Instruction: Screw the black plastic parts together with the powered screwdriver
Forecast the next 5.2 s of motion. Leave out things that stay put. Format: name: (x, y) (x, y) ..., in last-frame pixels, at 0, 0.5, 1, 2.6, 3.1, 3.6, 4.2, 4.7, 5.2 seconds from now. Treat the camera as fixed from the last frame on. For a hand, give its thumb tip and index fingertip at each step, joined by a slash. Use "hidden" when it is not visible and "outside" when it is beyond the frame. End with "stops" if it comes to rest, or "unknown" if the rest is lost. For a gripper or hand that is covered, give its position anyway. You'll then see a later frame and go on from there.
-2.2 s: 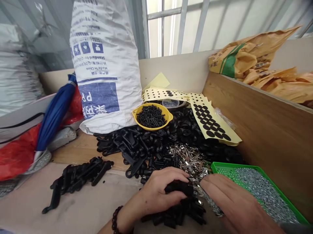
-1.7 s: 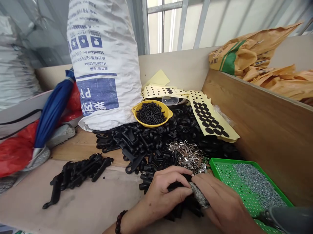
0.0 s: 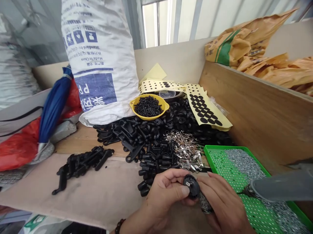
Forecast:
round black plastic cap: (192, 186) (198, 209) (193, 221) hidden hidden (209, 186) (211, 192) (210, 194) (210, 195)
small metal spring clip: (188, 185) (195, 206) (191, 219) hidden hidden (200, 181) (204, 188) (204, 190) hidden
black plastic cylinder sleeve: hidden hidden hidden hidden hidden (182, 180) (198, 188) (197, 189) (201, 190)
left hand: (195, 191)/(191, 177) (201, 212)/(196, 198) (197, 224)/(195, 212) (134, 171)/(140, 166) (144, 160)/(151, 157) (182, 173)/(190, 177) (198, 177)/(204, 186) (197, 172)/(202, 187) (202, 177)/(201, 190)
right hand: (207, 199)/(192, 186) (219, 224)/(199, 207) outside/(195, 227) unknown

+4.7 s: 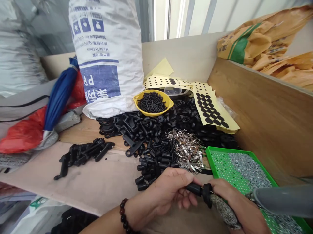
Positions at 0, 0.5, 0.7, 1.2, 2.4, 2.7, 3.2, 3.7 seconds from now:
round black plastic cap: (207, 195) (207, 196) (208, 198) (206, 198) (212, 192) (210, 192) (205, 187) (199, 182)
black plastic cylinder sleeve: (194, 189) (198, 191) (199, 192) (199, 194) (201, 190) (203, 193) (196, 188) hidden
left hand: (195, 172)/(200, 187) (201, 178)/(199, 190) (200, 180)/(198, 192) (197, 184)/(199, 195) (198, 192)/(207, 191) (201, 199)/(208, 190) (197, 193)/(200, 190) (194, 192)/(197, 192)
right hand: (211, 209)/(202, 194) (211, 209)/(200, 196) (210, 208)/(201, 199) (207, 202)/(198, 196) (204, 189)/(198, 188) (202, 187)/(199, 193) (198, 180)/(195, 190) (193, 178)/(197, 191)

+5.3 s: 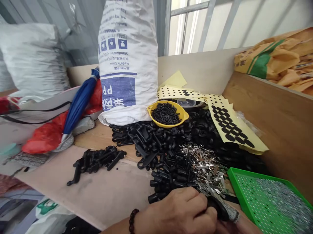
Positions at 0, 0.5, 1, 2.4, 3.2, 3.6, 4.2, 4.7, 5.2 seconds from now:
round black plastic cap: hidden hidden (232, 189) (246, 202) (240, 204) (236, 204) (230, 209) outside hidden
black plastic cylinder sleeve: hidden hidden (218, 183) (231, 195) (233, 201) hidden hidden hidden hidden
black plastic lever arm: hidden hidden (170, 164) (218, 215) (226, 217) (223, 215) (217, 208) outside outside
left hand: (218, 227)/(216, 217) (150, 160)/(153, 157) (168, 173)/(173, 164) (236, 223)/(218, 177) (237, 228)/(237, 198) (232, 226)/(236, 201) (222, 216)/(225, 202) outside outside

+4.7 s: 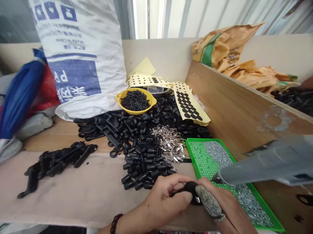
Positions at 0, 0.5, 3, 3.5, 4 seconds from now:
grey powered screwdriver: (268, 166) (271, 149) hidden outside hidden
black plastic lever arm: (185, 190) (194, 195) (209, 198) stops
left hand: (193, 197)/(200, 190) (205, 190)/(206, 192) (212, 201)/(215, 203) (209, 201)/(214, 202) (216, 201)/(218, 208)
right hand: (204, 199)/(198, 207) (242, 163)/(228, 152) unknown

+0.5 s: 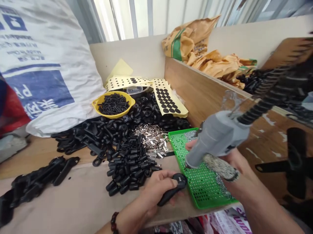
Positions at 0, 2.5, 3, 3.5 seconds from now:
grey powered screwdriver: (218, 135) hidden (256, 195) hidden
black plastic lever arm: (172, 189) (188, 188) stops
left hand: (180, 183)/(183, 184) (190, 192)/(193, 192) (188, 191)/(193, 192) (192, 191)/(195, 196)

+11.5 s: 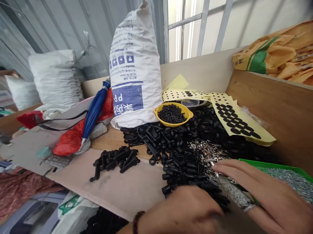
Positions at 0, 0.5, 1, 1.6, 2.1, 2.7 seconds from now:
right hand: (253, 194)/(217, 169) (245, 190)/(223, 176) (226, 167)/(213, 161) (222, 164)/(212, 161) (219, 161)/(207, 155) (224, 166)/(213, 161)

